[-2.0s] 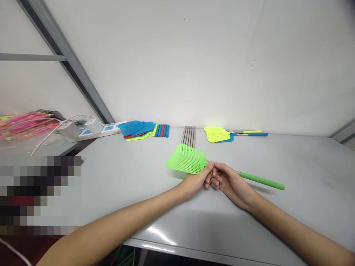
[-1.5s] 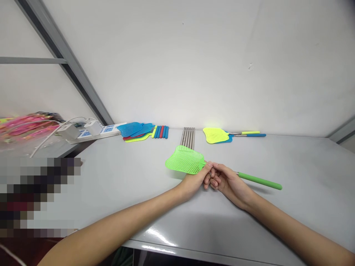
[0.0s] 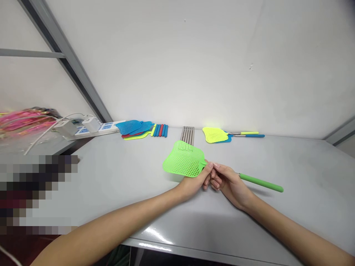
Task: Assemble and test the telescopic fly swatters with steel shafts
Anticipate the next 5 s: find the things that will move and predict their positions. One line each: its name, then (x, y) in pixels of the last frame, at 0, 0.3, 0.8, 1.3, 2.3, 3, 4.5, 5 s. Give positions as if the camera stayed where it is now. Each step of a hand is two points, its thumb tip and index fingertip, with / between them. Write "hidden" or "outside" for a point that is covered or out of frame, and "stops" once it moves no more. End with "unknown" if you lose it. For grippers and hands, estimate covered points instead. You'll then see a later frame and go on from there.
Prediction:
left hand: (211, 161)/(214, 182) (212, 162)/(212, 181) (212, 164)/(213, 182) (212, 165)/(213, 185) (210, 162)/(210, 183) (210, 163)/(208, 184) (205, 155)/(200, 173) (204, 154)/(199, 171)
right hand: (215, 164)/(215, 178) (217, 165)/(216, 179) (217, 167)/(217, 182) (217, 168)/(215, 183) (215, 165)/(214, 181) (214, 166)/(218, 181) (216, 161)/(222, 174) (216, 161)/(221, 174)

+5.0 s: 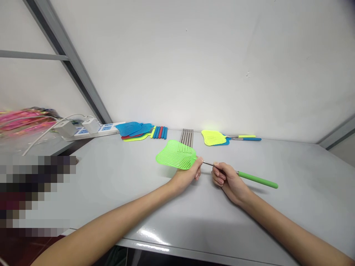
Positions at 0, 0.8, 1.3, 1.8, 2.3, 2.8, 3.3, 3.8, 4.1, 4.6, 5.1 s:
left hand: (203, 156)/(198, 173) (203, 161)/(208, 177) (226, 204)/(219, 208) (219, 189)/(226, 184) (217, 189)/(226, 182) (209, 175)/(218, 165) (203, 172)/(215, 164) (202, 171)/(215, 165) (202, 172)/(215, 164) (204, 172)/(215, 164) (203, 170)/(209, 170)

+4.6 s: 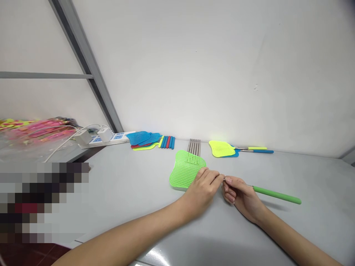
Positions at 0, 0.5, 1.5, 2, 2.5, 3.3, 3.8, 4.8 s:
left hand: (214, 186)/(226, 178) (213, 184)/(220, 184) (204, 181)/(213, 185) (203, 180)/(212, 184) (204, 184)/(213, 187) (207, 185)/(217, 186) (205, 185)/(216, 186) (210, 183)/(220, 184)

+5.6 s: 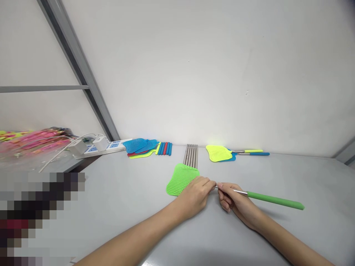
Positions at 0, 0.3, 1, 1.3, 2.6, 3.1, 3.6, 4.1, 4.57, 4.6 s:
green telescopic fly swatter: (226, 188) (225, 189) (225, 190) (225, 188) (222, 182) (221, 182) (222, 183) (225, 183) stops
left hand: (210, 189)/(214, 193) (210, 189)/(212, 195) (208, 189)/(211, 193) (207, 184)/(209, 189) (202, 178)/(202, 182) (202, 177)/(201, 182) (205, 180)/(199, 186) (208, 182)/(202, 189) stops
right hand: (219, 183)/(225, 200) (218, 184)/(225, 200) (218, 184)/(219, 198) (217, 183)/(224, 196) (219, 180)/(227, 193) stops

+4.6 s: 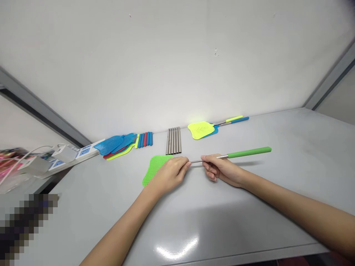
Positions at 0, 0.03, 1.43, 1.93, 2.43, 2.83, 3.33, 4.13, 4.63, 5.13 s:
left hand: (190, 164)/(186, 173) (190, 164)/(186, 173) (194, 169)/(196, 171) (196, 170)/(194, 175) (196, 169)/(194, 175) (195, 167)/(193, 173) (192, 163)/(187, 169) (184, 162)/(179, 169) (181, 161)/(177, 169) (185, 162)/(182, 169)
right hand: (203, 156)/(209, 168) (203, 156)/(209, 168) (201, 161)/(207, 175) (199, 164)/(206, 178) (199, 165)/(205, 178) (200, 163)/(210, 173) (200, 160)/(214, 167) (202, 160)/(215, 165) (202, 159)/(216, 165) (206, 151)/(216, 168)

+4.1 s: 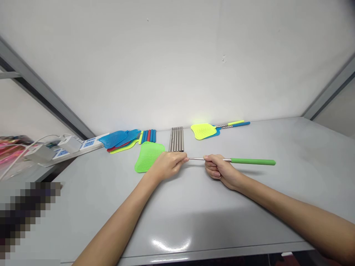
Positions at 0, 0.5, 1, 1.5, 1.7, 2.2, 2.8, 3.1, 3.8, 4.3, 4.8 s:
left hand: (186, 159)/(181, 165) (184, 158)/(179, 165) (188, 159)/(184, 166) (193, 162)/(199, 156) (199, 169)/(209, 159) (199, 166)/(203, 164) (198, 166)/(199, 169) stops
right hand: (205, 158)/(217, 164) (205, 157)/(218, 163) (209, 150)/(217, 166) (211, 147)/(214, 166) (211, 148)/(213, 168) (207, 152)/(209, 171) (203, 158)/(207, 171) stops

